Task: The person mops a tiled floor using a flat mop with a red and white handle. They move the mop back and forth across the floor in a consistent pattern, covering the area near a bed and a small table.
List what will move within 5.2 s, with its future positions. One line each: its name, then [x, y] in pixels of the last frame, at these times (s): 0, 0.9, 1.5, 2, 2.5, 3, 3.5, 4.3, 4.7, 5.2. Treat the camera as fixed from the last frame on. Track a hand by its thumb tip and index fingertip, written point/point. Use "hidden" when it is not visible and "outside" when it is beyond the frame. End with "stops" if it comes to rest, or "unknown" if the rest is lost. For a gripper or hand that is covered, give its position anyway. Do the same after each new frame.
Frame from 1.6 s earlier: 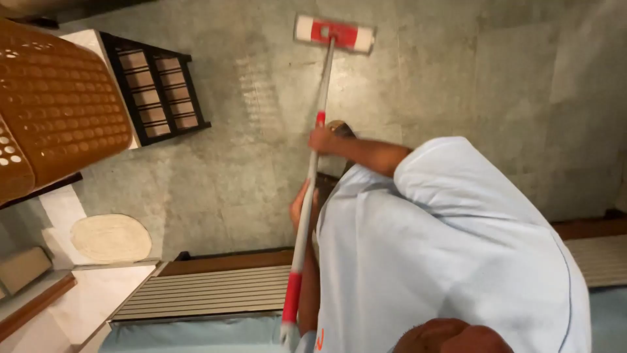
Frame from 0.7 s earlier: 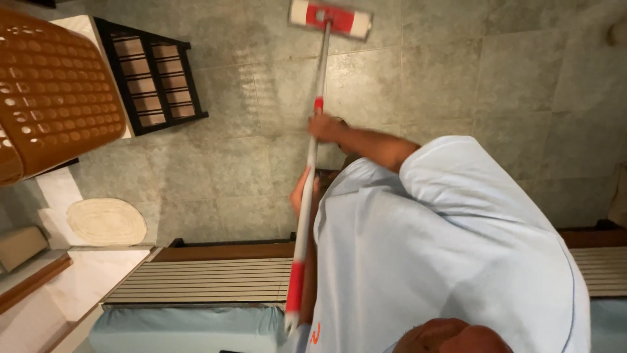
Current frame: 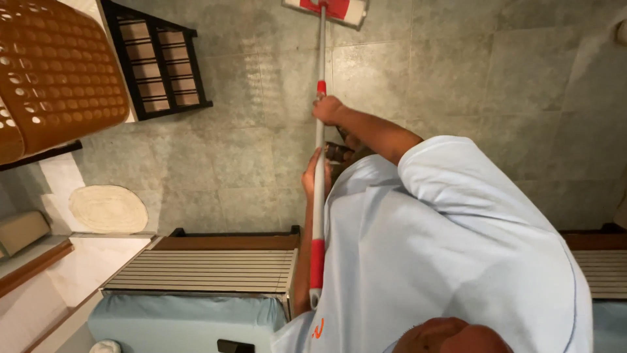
red and white flat mop: [319, 136] [322, 158] [354, 98] [375, 148] [375, 97] [382, 111] [382, 117] [346, 137] [336, 165] [334, 151]
left hand: [330, 162]/[321, 147] [326, 182]/[321, 171] [371, 112]/[362, 99] [394, 163]/[384, 155] [400, 109]/[387, 98] [407, 125]/[397, 114] [413, 130]/[398, 120] [360, 160]/[352, 150] [344, 190]/[337, 179] [341, 175]/[334, 164]
right hand: [320, 114]/[321, 115] [324, 134]/[323, 135] [351, 82]/[349, 84] [369, 133]/[368, 132] [368, 84]/[364, 86] [368, 98]/[369, 99] [369, 105]/[367, 107] [345, 119]/[340, 120] [340, 147]/[326, 142] [336, 139]/[326, 132]

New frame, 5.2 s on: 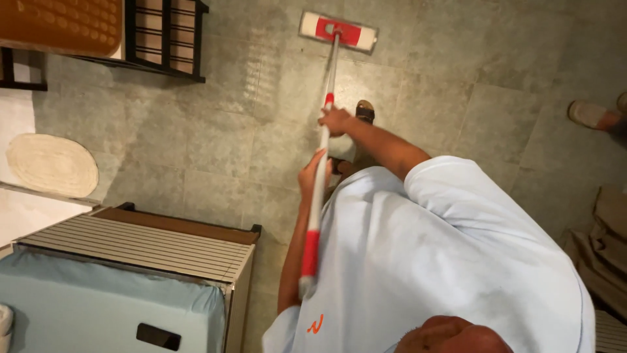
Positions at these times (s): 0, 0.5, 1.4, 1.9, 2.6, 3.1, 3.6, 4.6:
red and white flat mop: [324, 141] [315, 164] [317, 150] [339, 101] [300, 138] [274, 145] [275, 141] [291, 100]
left hand: [329, 160]/[324, 148] [321, 187]/[315, 172] [324, 167]/[321, 153] [347, 118]/[343, 100] [301, 155]/[297, 140] [268, 164]/[262, 150] [272, 160]/[265, 146] [293, 112]/[282, 98]
right hand: [327, 135]/[319, 126] [318, 148]/[312, 148] [321, 142]/[317, 137] [341, 97]/[331, 93] [309, 129]/[300, 123] [287, 136]/[281, 131] [287, 129]/[280, 125] [296, 88]/[294, 89]

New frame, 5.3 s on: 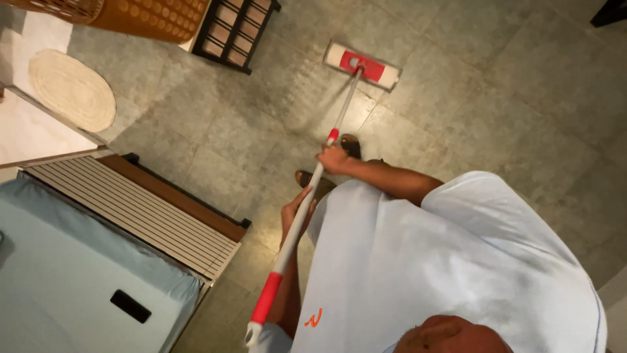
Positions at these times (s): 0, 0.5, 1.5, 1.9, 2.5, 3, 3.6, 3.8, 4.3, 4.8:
red and white flat mop: [316, 176] [346, 126] [336, 148] [333, 163] [335, 202] [349, 189] [363, 215] [380, 186] [409, 217] [413, 193]
left hand: [315, 201]/[312, 184] [346, 148]/[343, 130] [341, 170]/[338, 157] [338, 183]/[333, 171] [341, 232]/[337, 221] [355, 220]/[351, 210] [374, 248]/[369, 241] [397, 212]/[391, 205] [434, 249]/[428, 240] [439, 223]/[430, 215]
right hand: [324, 164]/[322, 160] [351, 115]/[346, 111] [342, 132]/[342, 133] [334, 143]/[336, 147] [339, 181]/[338, 179] [353, 174]/[346, 170] [365, 198]/[359, 191] [378, 170]/[371, 168] [403, 196]/[394, 193] [404, 173]/[398, 174]

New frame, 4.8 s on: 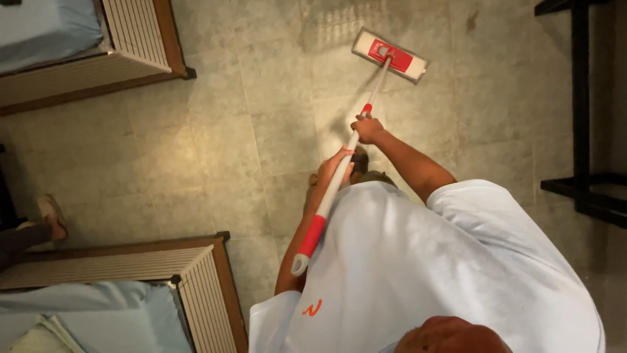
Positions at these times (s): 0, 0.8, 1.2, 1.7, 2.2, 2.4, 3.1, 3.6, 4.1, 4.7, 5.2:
red and white flat mop: [353, 142] [317, 171] [295, 216] [331, 197] [360, 217] [367, 217] [361, 223] [344, 192] [308, 215] [283, 201] [278, 152]
left hand: [353, 164]/[353, 151] [310, 196]/[310, 185] [287, 245]/[285, 234] [332, 219]/[326, 210] [373, 242]/[365, 234] [380, 239]/[373, 232] [378, 246]/[368, 236] [356, 212]/[347, 204] [306, 236]/[302, 229] [277, 224]/[274, 214] [270, 169]/[270, 159]
right hand: [358, 135]/[353, 132] [328, 162]/[323, 156] [308, 200]/[306, 197] [339, 182]/[332, 179] [364, 201]/[357, 197] [368, 202]/[361, 198] [361, 205]/[354, 204] [347, 176]/[338, 173] [316, 199]/[312, 197] [294, 189]/[289, 182] [289, 147]/[285, 139]

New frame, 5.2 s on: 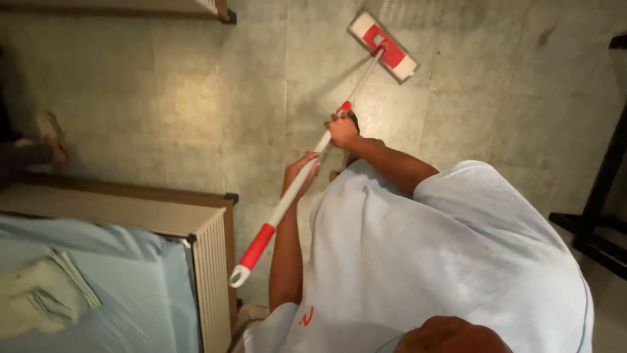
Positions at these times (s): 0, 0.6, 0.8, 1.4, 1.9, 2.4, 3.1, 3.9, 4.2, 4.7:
red and white flat mop: [322, 143] [285, 98] [304, 81] [244, 37] [312, 14] [341, 21] outside outside outside outside
left hand: [318, 164]/[320, 154] [275, 108]/[278, 99] [295, 87]/[298, 76] [219, 36]/[226, 22] [294, 9]/outside [324, 16]/[334, 5] outside outside outside outside
right hand: [331, 137]/[326, 127] [295, 100]/[295, 91] [316, 82]/[316, 74] [266, 48]/[266, 42] [324, 27]/[325, 20] [352, 29]/[350, 24] [364, 9]/[363, 6] outside/[388, 2] [422, 11]/[426, 1] outside

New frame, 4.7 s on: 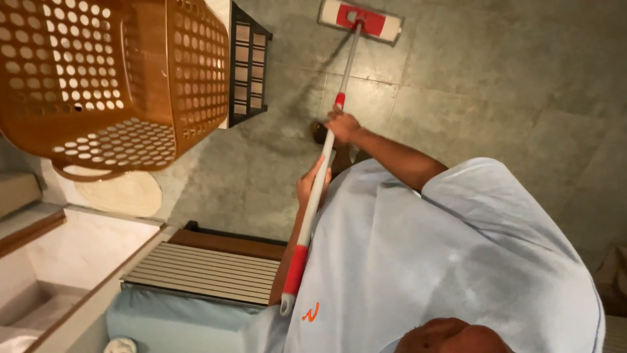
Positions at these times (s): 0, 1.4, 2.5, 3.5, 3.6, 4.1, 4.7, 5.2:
red and white flat mop: [327, 147] [310, 157] [375, 146] [401, 159] [404, 178] [428, 182] [436, 220] [465, 149]
left hand: [329, 171]/[322, 155] [308, 182]/[305, 165] [390, 176]/[389, 160] [423, 192]/[420, 180] [426, 211]/[422, 200] [452, 214]/[446, 203] [463, 253]/[461, 243] [499, 175]/[495, 164]
right hand: [327, 129]/[327, 127] [318, 141]/[319, 140] [366, 126]/[362, 127] [392, 140]/[389, 139] [393, 154]/[391, 156] [412, 161]/[414, 159] [426, 200]/[423, 195] [449, 133]/[441, 129]

